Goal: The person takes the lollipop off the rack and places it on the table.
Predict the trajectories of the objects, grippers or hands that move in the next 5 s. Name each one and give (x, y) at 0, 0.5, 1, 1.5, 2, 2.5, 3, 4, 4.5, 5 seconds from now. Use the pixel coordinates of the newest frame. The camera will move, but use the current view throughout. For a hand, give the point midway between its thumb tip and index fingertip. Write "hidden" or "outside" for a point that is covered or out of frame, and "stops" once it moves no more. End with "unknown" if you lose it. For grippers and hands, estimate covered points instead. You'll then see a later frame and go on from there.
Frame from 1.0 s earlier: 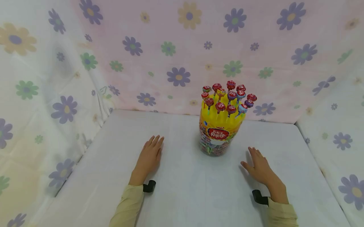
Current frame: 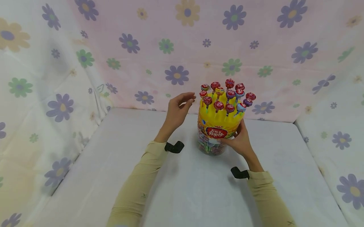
green-wrapped lollipop with red stick: (205, 88) (205, 88) (205, 88) (199, 83) (189, 92) (182, 104) (180, 114) (180, 123) stops
left hand: (190, 97) (198, 93) (199, 91) (195, 85) (186, 94) (179, 106) (176, 115) (177, 125) stops

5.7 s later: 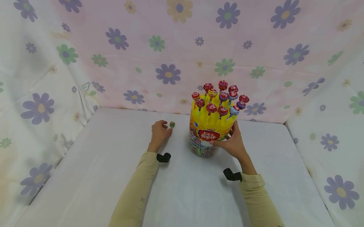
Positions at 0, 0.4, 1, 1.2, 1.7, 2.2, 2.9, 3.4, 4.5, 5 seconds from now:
orange-wrapped lollipop with red stick: (196, 96) (196, 96) (196, 96) (196, 96) (196, 96) (196, 96) (187, 91) (177, 101) (165, 117) (165, 122)
left hand: (166, 126) (167, 122) (174, 114) (177, 110) (185, 101) (191, 100) (183, 95) (174, 105) (161, 120) (162, 125)

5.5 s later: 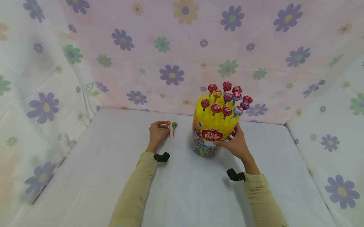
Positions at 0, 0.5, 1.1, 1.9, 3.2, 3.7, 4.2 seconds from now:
dark red lollipop with green stick: (205, 103) (205, 103) (205, 103) (205, 103) (203, 98) (197, 102) (190, 106)
left hand: (164, 126) (165, 126) (175, 114) (201, 107) (200, 102) (193, 105) (188, 108)

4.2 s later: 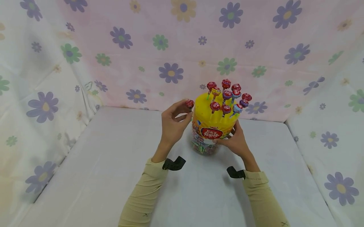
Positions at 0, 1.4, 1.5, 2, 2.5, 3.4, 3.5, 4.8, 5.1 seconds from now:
dark red lollipop with green stick: (189, 104) (166, 121) (165, 122) (162, 124) (161, 123) (162, 123) (162, 123) hidden (162, 123)
left hand: (187, 107) (163, 124) (162, 125) (158, 127) (157, 125) (158, 124) (158, 124) (183, 102) (194, 94)

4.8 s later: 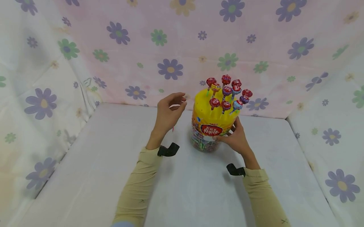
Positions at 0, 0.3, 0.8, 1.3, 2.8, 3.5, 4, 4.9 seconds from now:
red lollipop with green stick: (211, 81) (211, 81) (211, 81) (200, 78) (156, 109) (153, 117) (155, 119) (157, 120)
left hand: (182, 99) (194, 91) (207, 84) (196, 82) (152, 111) (150, 120) (152, 121) (153, 122)

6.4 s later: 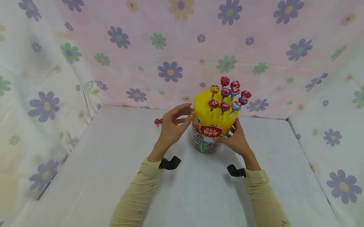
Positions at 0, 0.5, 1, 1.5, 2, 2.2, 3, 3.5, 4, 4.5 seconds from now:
red lollipop with green stick: (213, 104) (213, 104) (213, 105) (212, 105) (202, 96) (188, 99) (154, 121) (151, 123) stops
left hand: (188, 112) (205, 108) (209, 106) (207, 106) (197, 99) (184, 102) (151, 123) (147, 125) stops

